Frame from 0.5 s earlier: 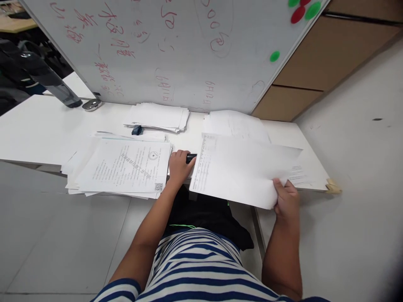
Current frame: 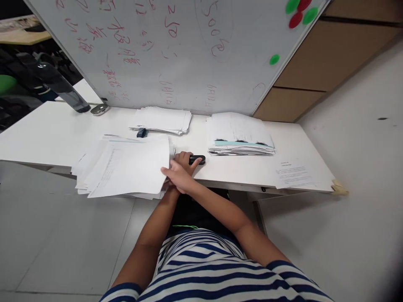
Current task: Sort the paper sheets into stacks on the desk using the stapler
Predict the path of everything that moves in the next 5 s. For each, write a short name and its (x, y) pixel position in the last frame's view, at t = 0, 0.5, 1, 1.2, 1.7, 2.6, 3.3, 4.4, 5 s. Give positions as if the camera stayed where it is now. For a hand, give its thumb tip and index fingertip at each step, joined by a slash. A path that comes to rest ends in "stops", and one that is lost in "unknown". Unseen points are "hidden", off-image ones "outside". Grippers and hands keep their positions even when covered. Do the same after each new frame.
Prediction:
white paper set with printed edge: (183, 169) (127, 166) stops
paper set with light blue sheet: (241, 130) (241, 130) (243, 130) (244, 129) (245, 129) (243, 128) (243, 151) (244, 141) (223, 148)

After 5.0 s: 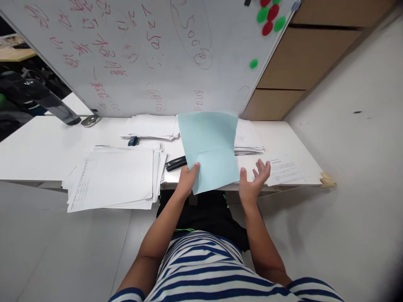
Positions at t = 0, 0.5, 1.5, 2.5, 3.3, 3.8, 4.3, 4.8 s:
black stapler: (177, 163) (177, 163) (184, 163) (187, 166) (181, 164) (180, 166) (180, 166) (188, 165)
paper set with light blue sheet: (211, 151) (222, 162) (232, 181) (219, 189) (220, 190) (219, 191) stops
left hand: (199, 161)/(201, 164) (213, 173)/(216, 171) (188, 163)/(184, 157) (195, 162)/(192, 155) (202, 148)/(198, 144) (203, 151)/(199, 150) (204, 151)/(200, 150) (185, 147)/(187, 144)
right hand: (243, 171)/(268, 162) (228, 186)/(230, 177) (254, 195)/(253, 192) (244, 194)/(241, 194) (249, 190)/(247, 193) (248, 185)/(246, 191) (249, 188)/(245, 192) (245, 192)/(242, 190)

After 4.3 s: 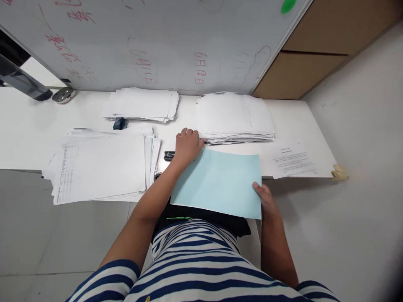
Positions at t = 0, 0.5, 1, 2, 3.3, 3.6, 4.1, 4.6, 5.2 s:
black stapler: (176, 156) (185, 157) (181, 158) (177, 159) (174, 161) (179, 158) (185, 154) stops
paper set with light blue sheet: (219, 182) (217, 179) (242, 181) (234, 171) (112, 168) stops
left hand: (204, 139)/(199, 136) (181, 135)/(183, 131) (188, 155)/(184, 150) (185, 156)/(184, 152) (184, 156)/(183, 153) (186, 153)/(183, 151) stops
right hand: (252, 182)/(247, 184) (248, 186)/(244, 182) (283, 184)/(281, 179) (273, 181)/(272, 176) (176, 149)/(173, 132) (223, 130)/(229, 118) (222, 130)/(226, 122) (235, 127)/(230, 122) (232, 127)/(230, 131)

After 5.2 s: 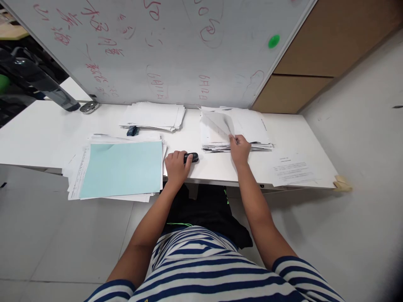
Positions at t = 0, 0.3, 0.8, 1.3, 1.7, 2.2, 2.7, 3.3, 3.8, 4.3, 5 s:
black stapler: (188, 157) (186, 158) (174, 172) (174, 172) (174, 172) (174, 172) (174, 172) (174, 172) (174, 172) (174, 172) (184, 161)
plain white paper set: (235, 125) (232, 125) (235, 126) (242, 148) (275, 137) (249, 142) (241, 148) (238, 139) (238, 142) (232, 151) (241, 181)
left hand: (191, 156)/(187, 154) (191, 156)/(187, 154) (190, 156)/(179, 142) (194, 150)/(187, 156) (205, 147)/(202, 152) (195, 143)/(196, 146) (202, 146)/(198, 143) (207, 153)/(204, 154) (204, 154)/(202, 156) (212, 159)/(211, 159) (190, 160)/(186, 154)
right hand: (231, 136)/(230, 140) (231, 135)/(231, 141) (249, 148)/(253, 156) (293, 151)/(282, 162) (322, 156)/(293, 159) (293, 154)/(275, 160) (275, 156)/(264, 163) (249, 159)/(245, 153) (246, 161)/(251, 153) (234, 183)/(233, 174) (268, 198)/(269, 195)

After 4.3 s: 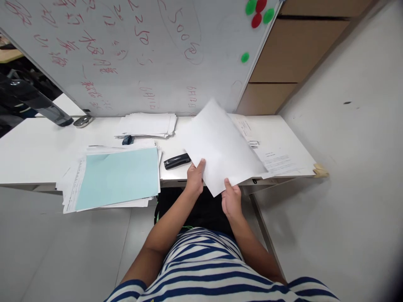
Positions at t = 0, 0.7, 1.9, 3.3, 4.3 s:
plain white paper set: (221, 149) (234, 178) (219, 189) (219, 193) (225, 188)
left hand: (205, 159)/(204, 159) (185, 163)/(181, 158) (187, 166)/(184, 160) (197, 148)/(192, 154) (192, 167)/(188, 161)
right hand: (227, 179)/(226, 172) (259, 190)/(260, 188) (247, 193)/(245, 191) (245, 184)/(244, 186) (255, 183)/(254, 180)

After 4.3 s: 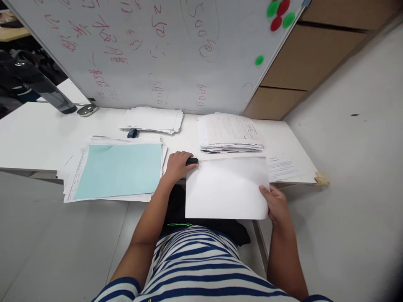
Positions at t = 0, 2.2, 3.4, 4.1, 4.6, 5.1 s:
black stapler: (187, 162) hidden (188, 156) (189, 155) (189, 156) (186, 152)
plain white paper set: (227, 188) (120, 171) stops
thin pinkish printed paper set: (233, 130) (233, 130) (232, 127) (231, 128) (229, 128) (230, 121)
right hand: (260, 186)/(258, 182) (177, 151)/(179, 134) (222, 142)/(223, 131) (220, 142)/(218, 133) (223, 141)/(219, 133) (254, 134)/(250, 132)

